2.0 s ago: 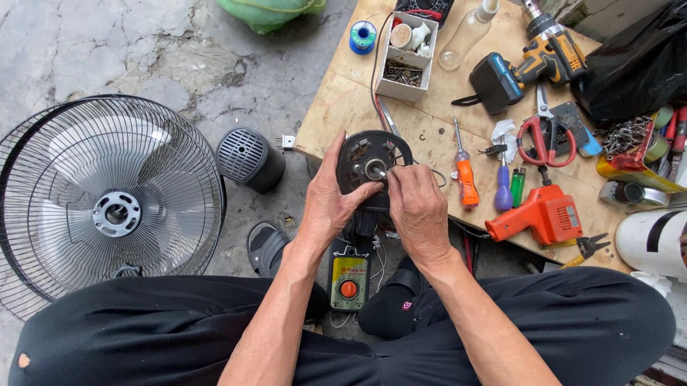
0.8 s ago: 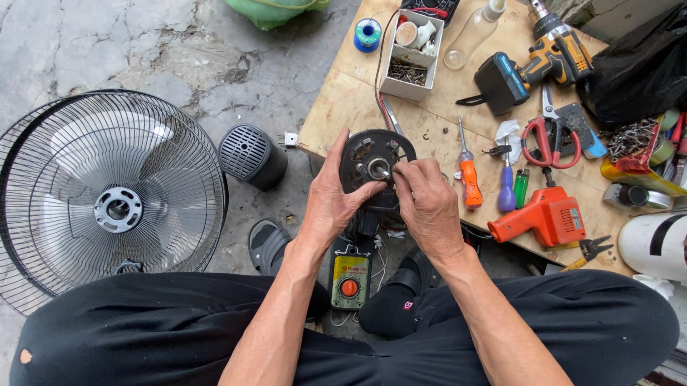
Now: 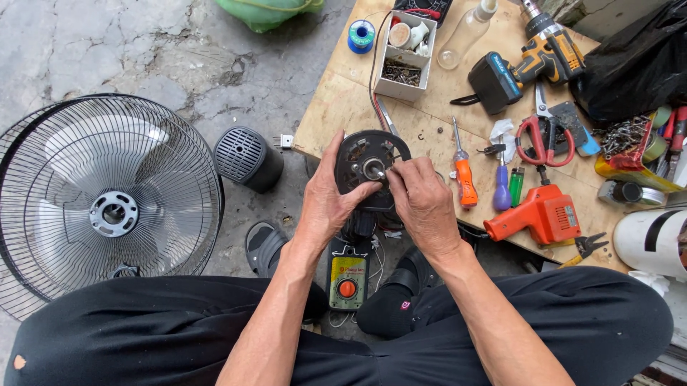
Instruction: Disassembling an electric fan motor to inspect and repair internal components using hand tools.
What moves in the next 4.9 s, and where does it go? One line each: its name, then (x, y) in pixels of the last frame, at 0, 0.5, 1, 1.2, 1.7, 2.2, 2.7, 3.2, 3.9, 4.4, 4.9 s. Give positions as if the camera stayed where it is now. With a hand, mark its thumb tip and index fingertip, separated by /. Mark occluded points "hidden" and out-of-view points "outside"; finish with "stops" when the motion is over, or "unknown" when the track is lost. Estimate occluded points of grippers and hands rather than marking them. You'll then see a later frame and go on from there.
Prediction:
orange-handled screwdriver: (463, 173) (463, 173) (463, 173) (461, 167) (488, 219) (461, 210) (409, 236) (416, 275) (409, 276) (390, 296) (414, 266)
left hand: (382, 185)/(342, 128) (382, 185)/(342, 129) (382, 188)/(366, 138) (388, 186)/(380, 158) (386, 180)/(385, 171) (385, 179)/(384, 172) (384, 183)/(391, 173) (397, 210)/(364, 157) (406, 178)/(413, 172) (402, 169)/(413, 179) (406, 182)/(422, 168)
right hand: (391, 173)/(394, 170) (390, 179)/(392, 169) (454, 163)/(461, 154) (458, 194)/(476, 189) (521, 217)/(539, 204) (491, 206)/(505, 193) (412, 187)/(438, 183) (424, 213)/(425, 186) (445, 244)/(439, 192) (438, 238)/(438, 210) (433, 214)/(479, 195)

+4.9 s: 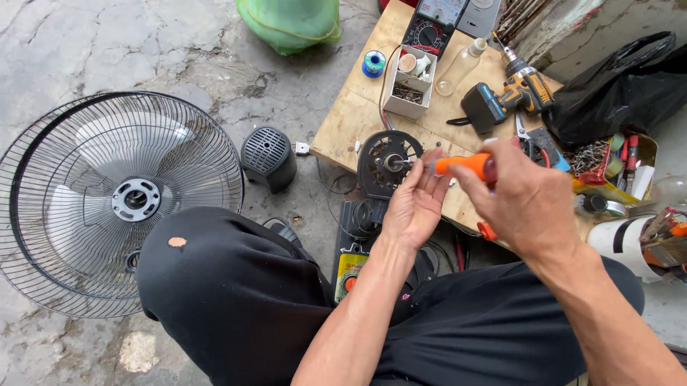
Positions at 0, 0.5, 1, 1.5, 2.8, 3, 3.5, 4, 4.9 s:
orange-handled screwdriver: (456, 166) (448, 166) (441, 166) (454, 169) (459, 174) (466, 173) (467, 176) (466, 178) (473, 177)
fan motor with round black front plate: (391, 163) (391, 163) (392, 162) (396, 164) (401, 164) stops
left hand: (421, 161)/(433, 153) (413, 159)/(427, 170) (392, 176)/(354, 143) (404, 174)/(367, 145) (412, 172)/(374, 139) (415, 172)/(377, 138) (418, 173)/(383, 135) (419, 173)/(386, 133) (413, 174)/(381, 135)
right hand: (451, 170)/(486, 154) (446, 168)/(500, 171) (436, 169)/(456, 154) (459, 177)/(489, 173) (477, 188)/(478, 178) (454, 182)/(469, 182) (458, 185)/(469, 186) (457, 186)/(472, 177) (476, 184)/(475, 174)

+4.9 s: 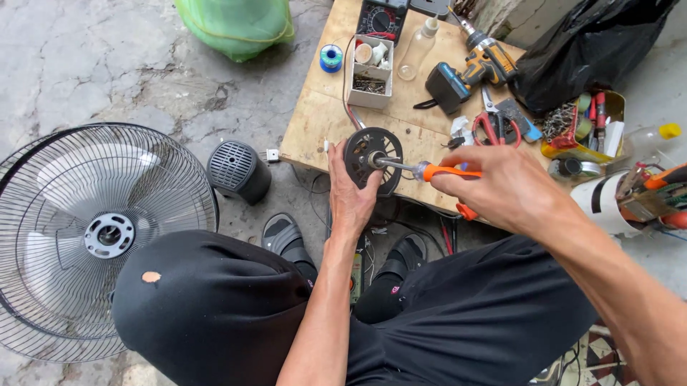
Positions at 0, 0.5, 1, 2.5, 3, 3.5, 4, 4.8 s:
orange-handled screwdriver: (435, 173) (418, 169) (409, 168) (412, 151) (397, 162) (410, 163) (475, 158) (445, 139)
fan motor with round black front plate: (372, 160) (374, 160) (374, 159) (371, 161) (366, 160) (371, 159) (382, 160) (392, 151)
left hand: (381, 173)/(343, 138) (364, 161)/(346, 140) (362, 160)/(345, 141) (364, 182)/(337, 163) (390, 155)/(397, 162) (371, 172)/(360, 153) (378, 163)/(373, 160) (349, 139)/(348, 139)
right hand: (437, 181)/(437, 168) (415, 180)/(414, 169) (411, 176)/(414, 170) (425, 159)/(432, 131) (435, 164)/(441, 138) (440, 177)/(439, 150) (474, 181)/(470, 160) (450, 157)/(455, 150)

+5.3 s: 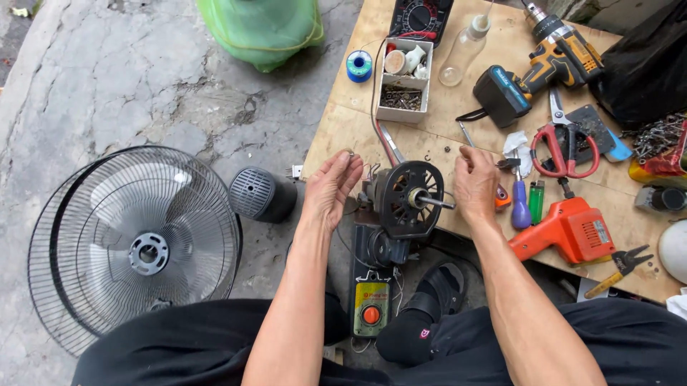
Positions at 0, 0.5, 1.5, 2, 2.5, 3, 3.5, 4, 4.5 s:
orange-handled screwdriver: (488, 177) (488, 177) (488, 177) (488, 177) (482, 169) (498, 160) (506, 307) (505, 312) (496, 287)
small screw: hidden (449, 144) (460, 178) (469, 209) (449, 216) (430, 221) (414, 227) (417, 232) (423, 217)
left hand: (347, 154)/(348, 153) (356, 143)/(351, 139) (420, 183)/(417, 167) (466, 224)/(466, 207) (372, 196)/(374, 190) (364, 203)/(368, 201) (405, 225)/(418, 222) (409, 231)/(417, 227) (424, 235)/(420, 215)
right hand: (460, 158)/(461, 148) (450, 148)/(452, 145) (497, 163)/(500, 155) (472, 208)/(472, 211) (494, 165)/(484, 177) (498, 176)/(511, 178) (518, 334)/(517, 303) (515, 340)/(518, 307) (504, 309)/(507, 285)

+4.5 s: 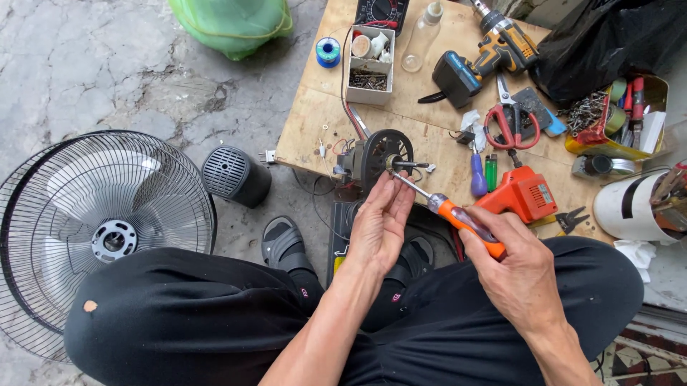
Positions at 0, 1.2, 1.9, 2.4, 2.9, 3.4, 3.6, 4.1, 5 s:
orange-handled screwdriver: (456, 217) (430, 189) (437, 174) (442, 171) (430, 180) (431, 173) (433, 168) (437, 169) (438, 176)
small screw: (392, 173) (380, 164) (390, 165) (386, 164) (381, 163) stops
left hand: (393, 186)/(389, 173) (381, 177)/(385, 166) (398, 166)/(410, 157) (396, 161)/(407, 154) (389, 166)/(403, 153) (388, 165)/(396, 148) (390, 162)/(400, 148) (390, 163)/(394, 149) (388, 166)/(396, 155)
right hand: (464, 233)/(465, 212) (444, 208)/(434, 181) (448, 164)/(447, 174) (472, 164)/(473, 164) (450, 203)/(437, 190) (445, 171)/(457, 170) (446, 158)/(458, 155) (451, 183)/(456, 156) (450, 193)/(457, 168)

